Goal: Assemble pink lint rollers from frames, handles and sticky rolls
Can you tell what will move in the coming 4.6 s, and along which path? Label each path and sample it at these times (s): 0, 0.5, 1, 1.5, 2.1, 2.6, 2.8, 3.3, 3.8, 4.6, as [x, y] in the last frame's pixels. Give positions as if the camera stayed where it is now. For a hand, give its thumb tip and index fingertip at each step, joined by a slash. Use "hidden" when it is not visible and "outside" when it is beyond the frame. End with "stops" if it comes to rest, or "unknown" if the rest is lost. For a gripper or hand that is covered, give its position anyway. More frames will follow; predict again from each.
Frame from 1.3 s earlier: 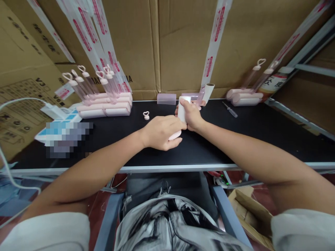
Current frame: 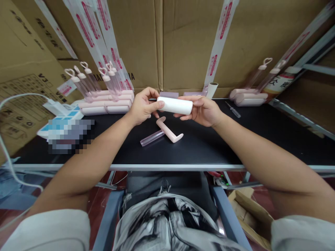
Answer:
white sticky roll: [175, 105] [174, 105] [168, 100] [179, 101] [196, 105] [186, 93] [153, 90] [152, 90] stops
pink roller frame: [169, 131] [169, 131] [169, 131] [169, 131] [169, 131] [169, 131] [169, 131] [169, 131] [169, 131] [178, 122]
clear purple handle tube: [152, 138] [152, 138] [152, 138] [152, 138] [152, 138] [152, 138] [152, 138] [152, 138] [152, 138] [166, 123]
round pink end cap: hidden [191, 108] [183, 107] [180, 115] stops
round pink end cap: hidden [156, 99] [151, 97] [161, 102] [174, 114] [169, 114] stops
left hand: [168, 105]/[156, 98] [168, 105]/[155, 96] [163, 98]/[152, 96] [174, 105]/[160, 98] [175, 114]/[175, 116] [181, 102]/[190, 73] [155, 93]/[152, 78] [163, 91]/[165, 85] [167, 95]/[168, 95] [171, 132]/[161, 122]
right hand: [190, 106]/[177, 100] [190, 107]/[181, 99] [182, 112]/[181, 113] [182, 101]/[185, 91] [192, 105]/[193, 94] [186, 95]/[191, 80] [176, 118]/[171, 114] [172, 122]/[167, 119] [173, 114]/[166, 111] [174, 116]/[165, 116]

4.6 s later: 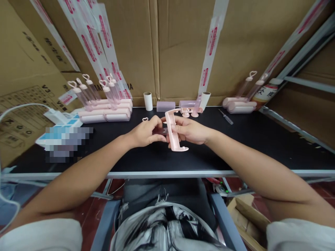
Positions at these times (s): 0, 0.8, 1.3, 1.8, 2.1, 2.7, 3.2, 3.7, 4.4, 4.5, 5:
pink roller frame: [173, 130] [176, 130] [197, 118] [184, 113] [185, 110] [163, 114] [169, 114] stops
clear purple handle tube: [162, 131] [162, 131] [148, 104] [158, 105] [155, 99] [145, 102] [162, 104] [164, 107] [163, 104] stops
pink heart loop cap: [145, 119] [145, 119] [145, 119] [145, 119] [145, 119] [145, 119] hidden hidden [144, 124] [144, 123] [158, 118]
round pink end cap: [174, 125] [174, 125] [174, 125] [174, 125] [174, 125] [174, 125] [168, 122] [169, 118] stops
left hand: [167, 140]/[158, 129] [173, 133]/[162, 127] [156, 108]/[148, 117] [161, 109]/[157, 107] [158, 104]/[153, 98] [149, 107]/[142, 101] [165, 113]/[164, 103] [168, 115]/[167, 107] [163, 113]/[164, 105] stops
right hand: [169, 125]/[162, 124] [174, 128]/[168, 128] [193, 117]/[185, 116] [179, 112]/[181, 114] [184, 110]/[182, 111] [170, 113]/[169, 113] [177, 121]/[178, 123] [173, 116]/[174, 118] [147, 131]/[145, 126] [147, 132]/[144, 125] [158, 130]/[158, 123]

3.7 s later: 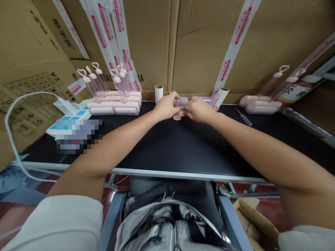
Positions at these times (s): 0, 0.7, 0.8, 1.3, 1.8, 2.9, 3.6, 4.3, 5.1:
pink heart loop cap: hidden [154, 118] [155, 118] [170, 113] [183, 108] hidden hidden hidden hidden
left hand: [180, 111]/[179, 101] [174, 108]/[176, 99] [174, 108]/[175, 99] [174, 108]/[175, 98] [176, 108]/[176, 98] [176, 107]/[176, 95] [174, 107]/[173, 92] [132, 92]/[124, 88] [186, 105]/[181, 106]
right hand: [185, 112]/[185, 115] [157, 127]/[155, 121] [157, 127]/[154, 120] [169, 127]/[169, 119] [188, 119]/[179, 108] [187, 115]/[179, 107] [191, 111]/[186, 108] [181, 123]/[175, 120] [184, 114]/[191, 91]

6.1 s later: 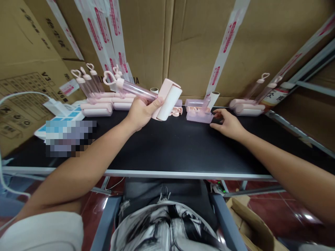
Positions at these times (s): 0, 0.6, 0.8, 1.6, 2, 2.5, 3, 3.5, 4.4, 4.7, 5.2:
clear purple roller cover: [199, 116] [201, 123] [201, 123] [199, 119] [214, 118] stops
white sticky roll: [170, 103] [169, 103] [169, 101] [173, 110] [190, 109] [171, 121] [170, 127] [175, 116] [172, 123] [169, 122] [170, 114]
pink roller frame: [162, 98] [160, 97] [162, 96] [166, 103] [183, 104] [176, 109] [170, 114] [164, 119] [150, 133] stops
clear purple handle tube: [139, 91] [138, 90] [138, 89] [146, 96] [161, 101] hidden hidden hidden hidden hidden [130, 129]
pink heart loop cap: [112, 79] [110, 78] [110, 77] [123, 84] [145, 96] hidden hidden hidden hidden hidden hidden
left hand: [168, 98]/[162, 106] [168, 97]/[162, 104] [167, 97]/[161, 104] [173, 106]/[170, 108] [151, 86]/[152, 87] [181, 126]/[174, 118] [176, 136]/[166, 123] [169, 126]/[155, 117] [161, 127]/[165, 115] [157, 124]/[162, 116] [160, 116]/[157, 107]
right hand: [210, 124]/[213, 115] [205, 133]/[204, 134] [206, 120]/[203, 120] [191, 121]/[191, 108] [175, 111]/[179, 100] [164, 131]/[166, 116] [162, 138]/[163, 126] [168, 127]/[169, 118] [173, 130]/[167, 119] [179, 130]/[169, 119] [182, 120]/[176, 112]

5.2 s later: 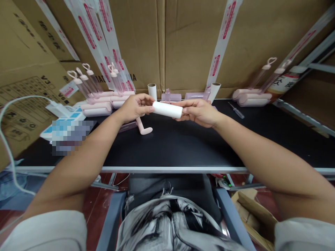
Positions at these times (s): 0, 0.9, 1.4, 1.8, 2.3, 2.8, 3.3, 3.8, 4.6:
white sticky roll: [167, 109] [169, 125] [170, 126] [170, 126] [166, 111] [146, 94] [150, 100] stops
pink roller frame: [142, 126] [142, 126] [142, 126] [142, 126] [142, 126] [142, 126] [142, 126] [166, 127] [187, 109]
clear purple handle tube: [128, 126] [128, 126] [128, 126] [128, 126] [128, 126] [128, 126] [128, 126] [155, 126] [167, 113]
round pink end cap: hidden [155, 127] [157, 110] [163, 118] stops
round pink end cap: hidden [183, 124] [179, 114] [178, 118] stops
left hand: [157, 111]/[154, 103] [156, 130]/[156, 122] [158, 111]/[155, 112] [158, 118]/[163, 118] [162, 121]/[164, 110] [147, 93]/[141, 81] [141, 113]/[132, 116] [156, 131]/[155, 126] [175, 121]/[164, 117]
right hand: [179, 114]/[173, 107] [183, 124]/[174, 119] [179, 114]/[179, 118] [185, 119]/[176, 118] [176, 115]/[174, 103] [178, 109]/[179, 95] [177, 114]/[174, 106] [172, 121]/[162, 119] [183, 108]/[174, 106]

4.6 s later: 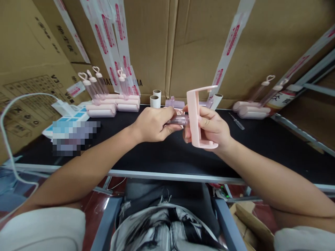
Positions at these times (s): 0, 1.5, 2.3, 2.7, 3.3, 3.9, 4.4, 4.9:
pink roller frame: [195, 119] [174, 117] [172, 118] [175, 119] stops
clear purple handle tube: [177, 121] [168, 134] [169, 132] [169, 129] [179, 134] [196, 117] [193, 109] [185, 112]
pink heart loop cap: hidden hidden hidden hidden [170, 131] [153, 112] [162, 114] hidden
left hand: [182, 128]/[170, 123] [166, 140]/[159, 138] [166, 137]/[160, 135] [166, 134]/[160, 133] [170, 136]/[166, 134] [154, 115]/[153, 113] [162, 115]/[158, 121] [172, 120]/[166, 122]
right hand: [192, 118]/[181, 114] [180, 115]/[178, 116] [181, 120]/[180, 123] [184, 126]/[177, 125] [181, 138]/[183, 141] [188, 119]/[194, 110] [189, 111]/[193, 101] [182, 116]/[182, 111]

